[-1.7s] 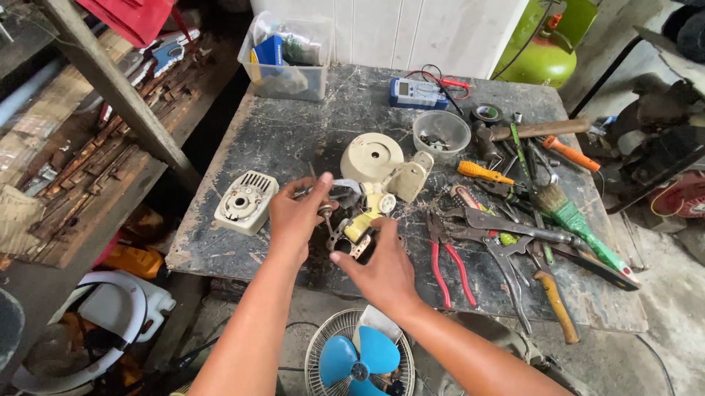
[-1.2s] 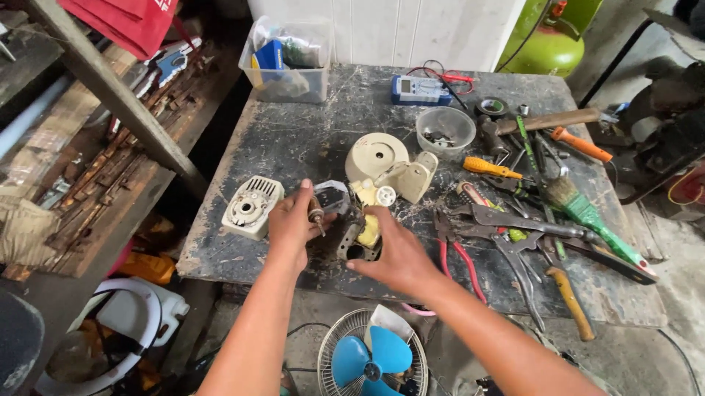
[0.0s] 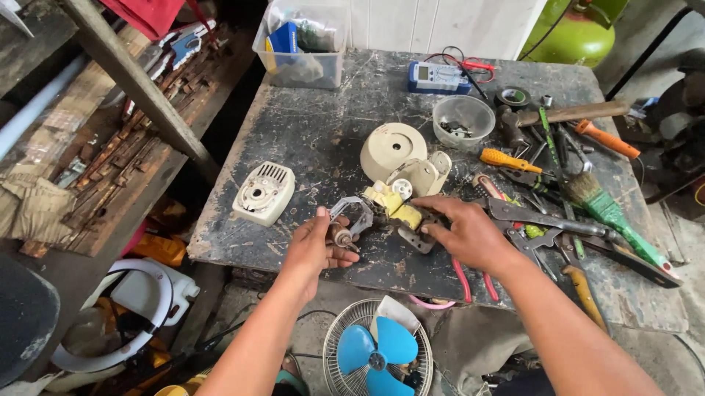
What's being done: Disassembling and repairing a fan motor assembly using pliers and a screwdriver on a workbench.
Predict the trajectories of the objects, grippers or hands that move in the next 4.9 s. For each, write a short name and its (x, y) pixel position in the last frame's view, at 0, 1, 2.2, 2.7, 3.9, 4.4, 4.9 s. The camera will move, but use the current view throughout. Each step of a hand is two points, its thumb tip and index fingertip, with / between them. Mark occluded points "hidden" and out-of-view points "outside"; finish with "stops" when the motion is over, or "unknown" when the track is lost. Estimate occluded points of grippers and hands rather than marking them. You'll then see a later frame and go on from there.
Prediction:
grey metal motor bracket with rotor and shaft: (348, 222) (353, 245) (389, 236) (389, 242) stops
motor stator with yellow coil: (413, 224) (410, 233) (415, 191) stops
left hand: (318, 210)/(344, 226) (340, 243)/(345, 244) (383, 260)/(374, 246) (390, 272)/(381, 255) stops
right hand: (428, 229)/(414, 204) (424, 254)/(423, 212) (453, 225)/(440, 202) (408, 266)/(403, 240) (405, 265)/(407, 251) (406, 263)/(408, 248) (424, 252)/(420, 250)

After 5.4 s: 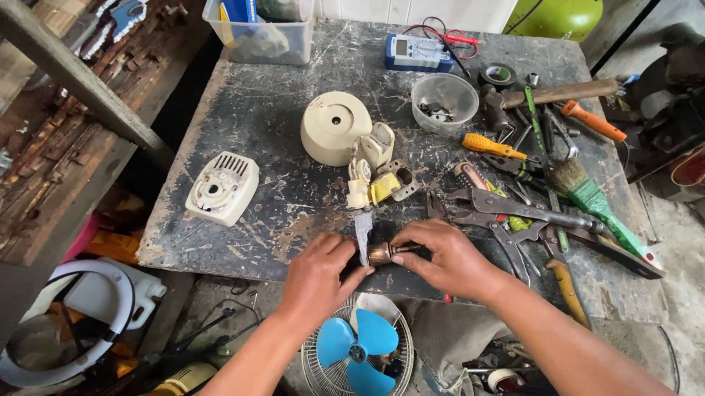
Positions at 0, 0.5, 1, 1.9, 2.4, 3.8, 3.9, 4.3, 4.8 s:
left hand: (369, 268)/(354, 254) (367, 269)/(353, 255) (353, 271)/(352, 262) (374, 272)/(364, 254) (368, 266)/(366, 251) (367, 272)/(366, 254) stops
right hand: (395, 259)/(392, 247) (386, 274)/(378, 236) (392, 260)/(391, 242) (381, 262)/(386, 245) (380, 269)/(388, 249) (374, 265)/(384, 250) (376, 257)/(389, 251) (378, 268)/(384, 252) (382, 265)/(390, 253)

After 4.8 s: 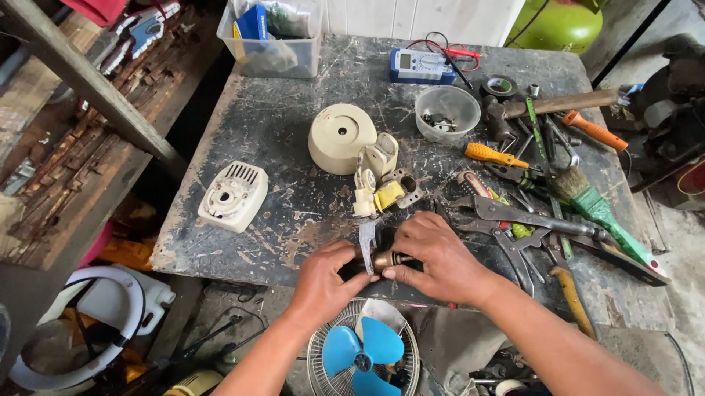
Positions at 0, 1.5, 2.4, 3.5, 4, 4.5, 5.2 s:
grey metal motor bracket with rotor and shaft: (370, 249) (369, 250) (369, 249) (355, 228) (351, 230) (362, 244) (373, 249)
left hand: (372, 279)/(370, 262) (374, 276)/(372, 257) (375, 277)/(372, 256) (358, 259)/(319, 217) (360, 266)/(359, 241) (371, 276)/(378, 229) (368, 283)/(356, 215)
right hand: (386, 271)/(394, 259) (384, 279)/(385, 254) (384, 278)/(385, 253) (361, 265)/(375, 258) (366, 286)/(366, 259) (537, 194)/(550, 194) (551, 198)/(553, 184)

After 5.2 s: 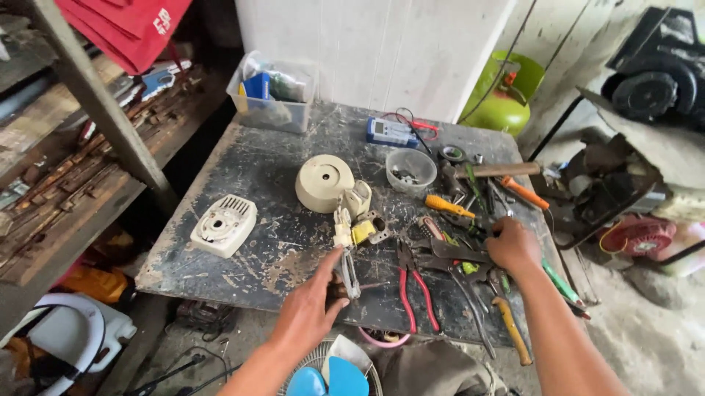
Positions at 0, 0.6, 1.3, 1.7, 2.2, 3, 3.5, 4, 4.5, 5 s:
green hacksaw blade: (475, 192) (564, 66) (384, 276) (385, 274) (381, 293) (403, 283) (375, 284) (388, 277) (388, 295) (373, 297)
left hand: (343, 307)/(337, 245) (346, 305)/(334, 281) (359, 304)/(355, 293) (360, 305)/(356, 295) (359, 297)/(355, 295) (363, 296)/(351, 295) (361, 293)/(351, 291) (361, 291)/(349, 289) (357, 298)/(346, 293) (363, 298)/(349, 293)
right hand: (495, 242)/(496, 231) (529, 165)/(545, 150) (395, 327)/(397, 323) (394, 317)/(387, 315) (395, 349)/(396, 343) (406, 330)/(409, 340) (383, 318)/(381, 331) (389, 309)/(381, 317) (389, 320)/(389, 318) (375, 326)/(378, 328)

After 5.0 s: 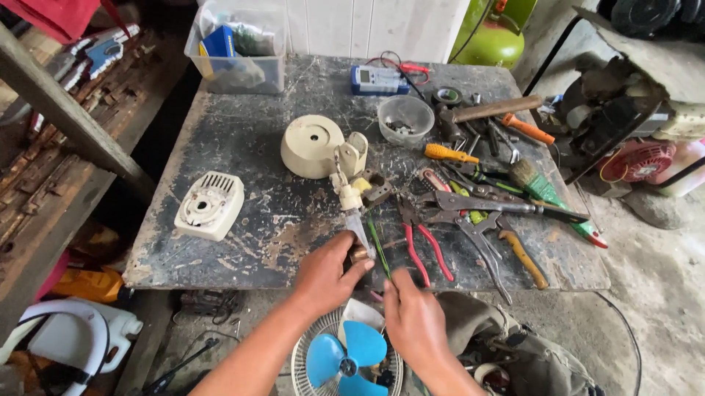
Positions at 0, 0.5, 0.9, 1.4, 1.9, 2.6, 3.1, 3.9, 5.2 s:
green hacksaw blade: (382, 259) (389, 248) (389, 254) (381, 253) (393, 244) (388, 238) (392, 255) (415, 244) (378, 248)
right hand: (387, 287)/(391, 289) (390, 268)/(387, 273) (389, 272)/(395, 289) (383, 271)/(387, 288) (393, 259)/(397, 275) (389, 256)/(391, 268) (408, 277)/(399, 280) (425, 271)/(413, 274) (382, 273)/(384, 274)

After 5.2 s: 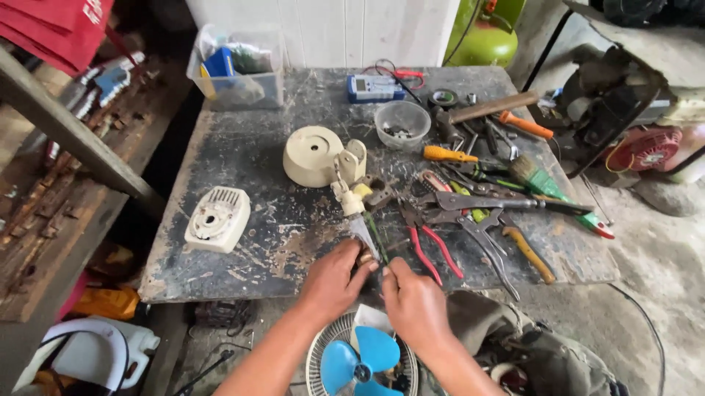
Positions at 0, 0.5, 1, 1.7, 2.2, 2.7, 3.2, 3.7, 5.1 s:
green hacksaw blade: (381, 251) (381, 251) (402, 255) (383, 254) (395, 242) (379, 250) (394, 253) (388, 254) (387, 253)
right hand: (386, 275)/(388, 276) (391, 277)/(390, 278) (415, 280)/(413, 283) (390, 279)/(400, 299) (401, 265)/(393, 277) (383, 274)/(394, 289) (402, 276)/(405, 285) (394, 271)/(394, 281) (396, 273)/(391, 280)

